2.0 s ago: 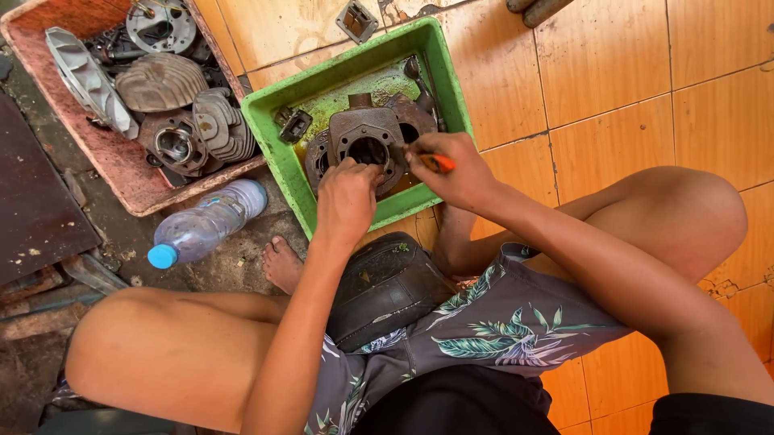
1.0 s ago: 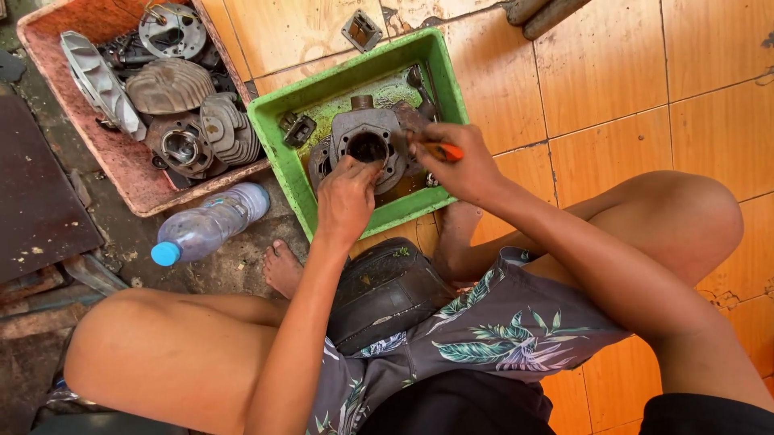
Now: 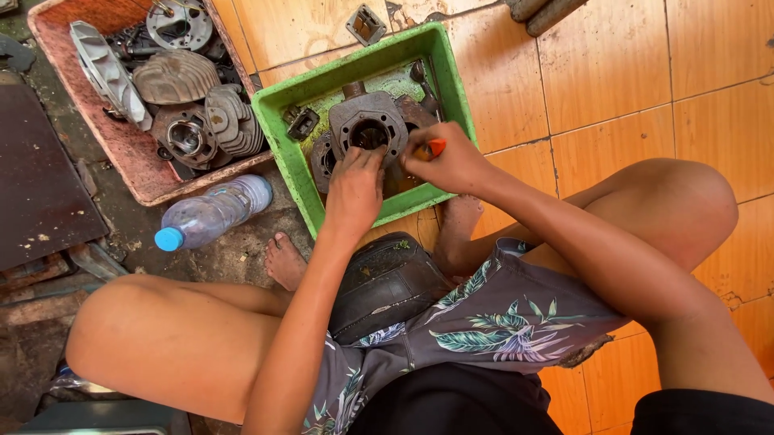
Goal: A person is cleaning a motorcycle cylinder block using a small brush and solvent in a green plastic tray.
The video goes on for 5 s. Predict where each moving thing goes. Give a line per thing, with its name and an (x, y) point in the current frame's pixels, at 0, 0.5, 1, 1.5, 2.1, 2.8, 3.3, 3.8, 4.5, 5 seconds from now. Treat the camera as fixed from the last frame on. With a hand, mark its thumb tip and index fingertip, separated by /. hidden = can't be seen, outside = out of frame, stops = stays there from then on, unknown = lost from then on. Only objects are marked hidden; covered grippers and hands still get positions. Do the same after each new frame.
small brush with orange handle tip: (418, 153) (421, 152) (418, 152) (369, 144) (375, 151) (388, 86) (393, 108) (411, 115) (414, 103) (399, 115)
grey metal cylinder block with exhaust stub: (368, 130) (364, 132) (362, 131) (351, 134) (354, 139) (360, 139) (358, 140) (362, 144) (362, 145) (353, 155)
left hand: (380, 169)/(385, 150) (375, 180)/(381, 155) (377, 188)/(378, 158) (392, 190)/(383, 154) (392, 197)/(397, 159) (414, 182)/(383, 136) (389, 154)/(379, 149) (379, 164)/(376, 152) (387, 171)/(377, 149) (343, 160)/(327, 141)
right hand: (407, 163)/(407, 163) (415, 161)/(410, 158) (416, 169)/(413, 164) (365, 161)/(365, 156) (389, 162)/(373, 148) (373, 90)/(371, 84) (380, 107)/(384, 109) (410, 128)/(399, 123) (402, 108)/(414, 119) (384, 124)/(399, 127)

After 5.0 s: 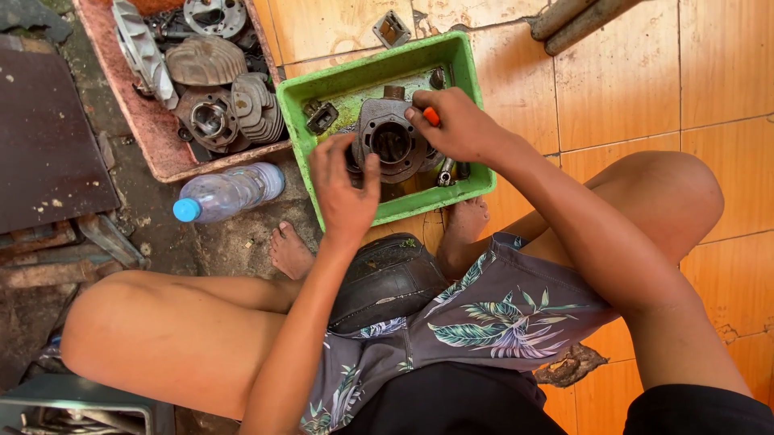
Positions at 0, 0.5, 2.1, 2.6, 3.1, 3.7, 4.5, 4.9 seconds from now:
small brush with orange handle tip: (428, 114) (387, 145) (572, 103) (566, 63) (541, 76) (511, 91) (514, 127) (463, 117)
clear plastic bottle with blue cap: (230, 192) (236, 199) (459, 112) (526, 83) (495, 79) (540, 112) (401, 130) (251, 172)
grey metal cylinder block with exhaust stub: (392, 139) (369, 153) (402, 165) stops
left hand: (370, 151)/(356, 131) (283, 187)/(226, 223) (404, 137)/(366, 81) (435, 143)/(432, 68) (416, 142)/(418, 74) (417, 203)/(432, 140) (368, 107)/(332, 104) (262, 165)/(163, 118)
right hand: (413, 121)/(427, 126) (373, 147)/(374, 139) (514, 135)/(484, 70) (548, 98)/(527, 63) unknown

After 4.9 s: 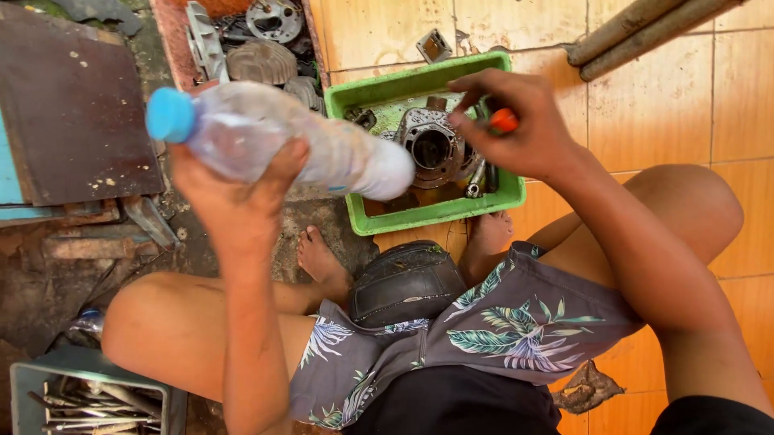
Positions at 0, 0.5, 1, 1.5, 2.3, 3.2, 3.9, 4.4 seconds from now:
small brush with orange handle tip: (490, 116) (482, 112) (459, 105) (417, 103) (396, 129) (396, 129) (395, 128) (374, 133)
clear plastic bottle with blue cap: (290, 143) (259, 162) (297, 175) stops
left hand: (298, 140)/(215, 87) (279, 152)/(220, 138) (317, 158)/(232, 167) (433, 209)/(436, 161) (422, 200)/(436, 163) (428, 203)/(432, 167) (425, 202)/(438, 167) (427, 202)/(440, 167)
right hand: (454, 124)/(450, 84) (485, 69)/(468, 99) (452, 116)/(452, 103) (412, 114)/(410, 106) (387, 128)/(395, 120) (397, 135)/(399, 130) (390, 126)/(389, 119) (373, 141)/(382, 132)

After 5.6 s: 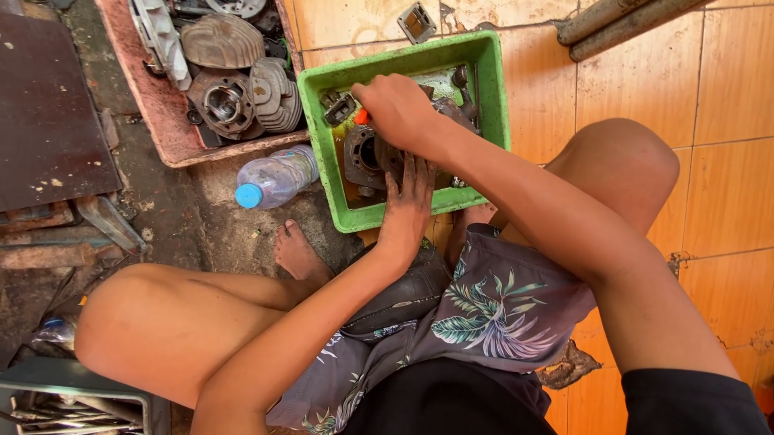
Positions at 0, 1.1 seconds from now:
right hand: (369, 117)/(365, 109) (382, 121)/(386, 113)

